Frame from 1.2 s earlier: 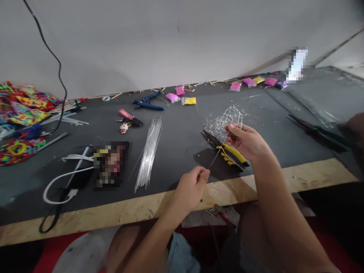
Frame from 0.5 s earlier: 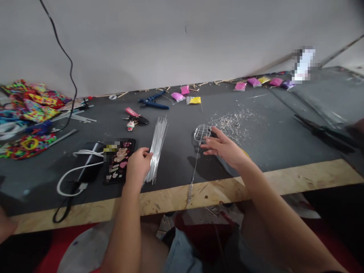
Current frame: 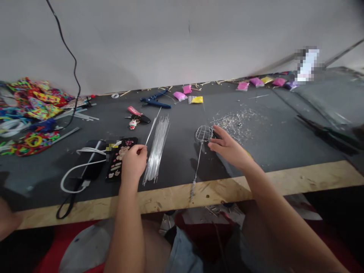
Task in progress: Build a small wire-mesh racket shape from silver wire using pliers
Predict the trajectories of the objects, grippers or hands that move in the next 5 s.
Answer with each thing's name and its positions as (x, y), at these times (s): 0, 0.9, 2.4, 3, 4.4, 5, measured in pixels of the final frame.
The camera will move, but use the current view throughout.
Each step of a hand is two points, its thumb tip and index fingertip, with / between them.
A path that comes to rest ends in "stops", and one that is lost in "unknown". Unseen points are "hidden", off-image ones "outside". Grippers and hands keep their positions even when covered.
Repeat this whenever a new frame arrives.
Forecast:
few silver wire strands: (151, 130) (206, 145) (212, 140) (208, 141) (196, 141) (195, 128)
left hand: (147, 149)/(148, 149) (202, 159)/(201, 159) (196, 161)/(196, 162) (195, 159)/(196, 160) (184, 145)/(187, 145) (201, 150)/(199, 151)
right hand: (211, 144)/(212, 126) (211, 137)/(211, 138) (237, 123)/(237, 120) (222, 131)/(220, 128) (224, 135)/(224, 138) (233, 127)/(234, 130)

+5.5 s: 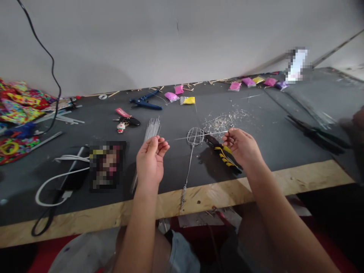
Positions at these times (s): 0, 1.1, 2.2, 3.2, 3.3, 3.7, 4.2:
wire-mesh racket: (195, 140) (195, 140) (195, 140) (195, 140) (195, 140) (193, 139) (186, 134)
few silver wire strands: (196, 136) (197, 134) (230, 140) (247, 139) (248, 138) (249, 136) (237, 140)
left hand: (157, 139)/(158, 139) (161, 140)/(161, 139) (188, 148)/(188, 147) (198, 154)/(193, 150) (196, 154)/(195, 153) (190, 153)/(190, 156) (192, 151)/(192, 147)
right hand: (228, 131)/(229, 133) (235, 128)/(236, 129) (206, 144)/(206, 145) (213, 140)/(220, 142) (214, 139)/(220, 141) (215, 137)/(221, 139) (206, 143)/(212, 146)

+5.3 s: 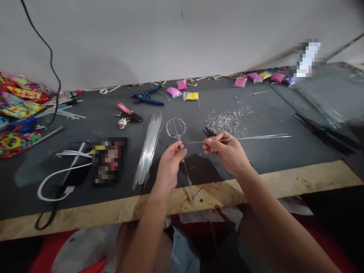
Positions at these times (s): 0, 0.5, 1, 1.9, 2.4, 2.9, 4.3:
wire-mesh racket: (177, 133) (171, 139) (171, 139) (171, 139) (171, 139) (189, 132) (196, 135)
few silver wire strands: (240, 138) (238, 139) (237, 138) (216, 145) (236, 136) (232, 140) (248, 144)
left hand: (187, 150)/(183, 142) (187, 149)/(187, 148) (188, 148)/(190, 150) (194, 156)/(195, 157) (183, 152)/(177, 153) (187, 150)/(187, 153) (193, 153)/(193, 149)
right hand: (208, 141)/(216, 142) (206, 144)/(213, 145) (205, 144)/(211, 145) (202, 151)/(207, 155) (205, 144)/(211, 146) (200, 146)/(206, 148) (199, 147)/(204, 150)

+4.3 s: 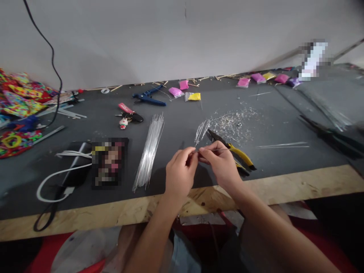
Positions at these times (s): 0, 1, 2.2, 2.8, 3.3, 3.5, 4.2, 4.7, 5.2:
few silver wire strands: (253, 147) (250, 137) (177, 114) (189, 111) (163, 129) (158, 143) (159, 152) (158, 146) (157, 146)
right hand: (202, 149)/(207, 152) (200, 152)/(205, 154) (200, 151)/(195, 154) (202, 151)/(200, 155) (203, 152)/(201, 156) (203, 151)/(201, 155) (201, 150)/(200, 152) stops

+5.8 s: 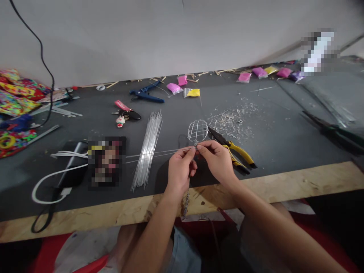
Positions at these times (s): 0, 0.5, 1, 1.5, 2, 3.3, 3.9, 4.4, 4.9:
wire-mesh racket: (197, 135) (199, 134) (200, 134) (201, 134) (216, 138) (200, 132) (202, 132) (208, 133) (207, 136)
few silver wire strands: (155, 155) (155, 152) (156, 151) (162, 149) (179, 148) (159, 152) (158, 156) stops
left hand: (197, 149)/(197, 150) (198, 149)/(198, 149) (198, 150)/(198, 151) (195, 149)/(197, 153) (202, 157)/(201, 164) (193, 149)/(194, 152) (196, 151)/(196, 151) (201, 153)/(201, 154) (199, 152)/(199, 153)
right hand: (200, 147)/(198, 148) (198, 149)/(197, 150) (198, 149)/(196, 149) (198, 151)/(199, 150) (203, 158)/(193, 150) (205, 161)/(196, 150) (199, 151)/(197, 151) (207, 143)/(203, 143) (198, 153)/(199, 156)

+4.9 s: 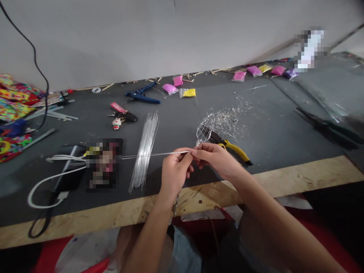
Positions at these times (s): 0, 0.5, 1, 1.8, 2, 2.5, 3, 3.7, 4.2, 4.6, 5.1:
wire-mesh racket: (202, 136) (201, 135) (201, 137) (199, 136) (200, 136) (198, 135) (199, 135) (198, 136) (197, 135) (194, 133) (196, 132)
few silver wire strands: (152, 155) (152, 156) (149, 150) (144, 144) (144, 145) (140, 141) (141, 145) (144, 148) (145, 147) (151, 144) (157, 145)
left hand: (194, 152)/(194, 153) (194, 152)/(194, 153) (194, 151)/(194, 148) (192, 150)/(193, 151) (192, 149)/(193, 150) (191, 149)/(191, 147) (192, 149)/(193, 149) (191, 149)/(191, 151) stops

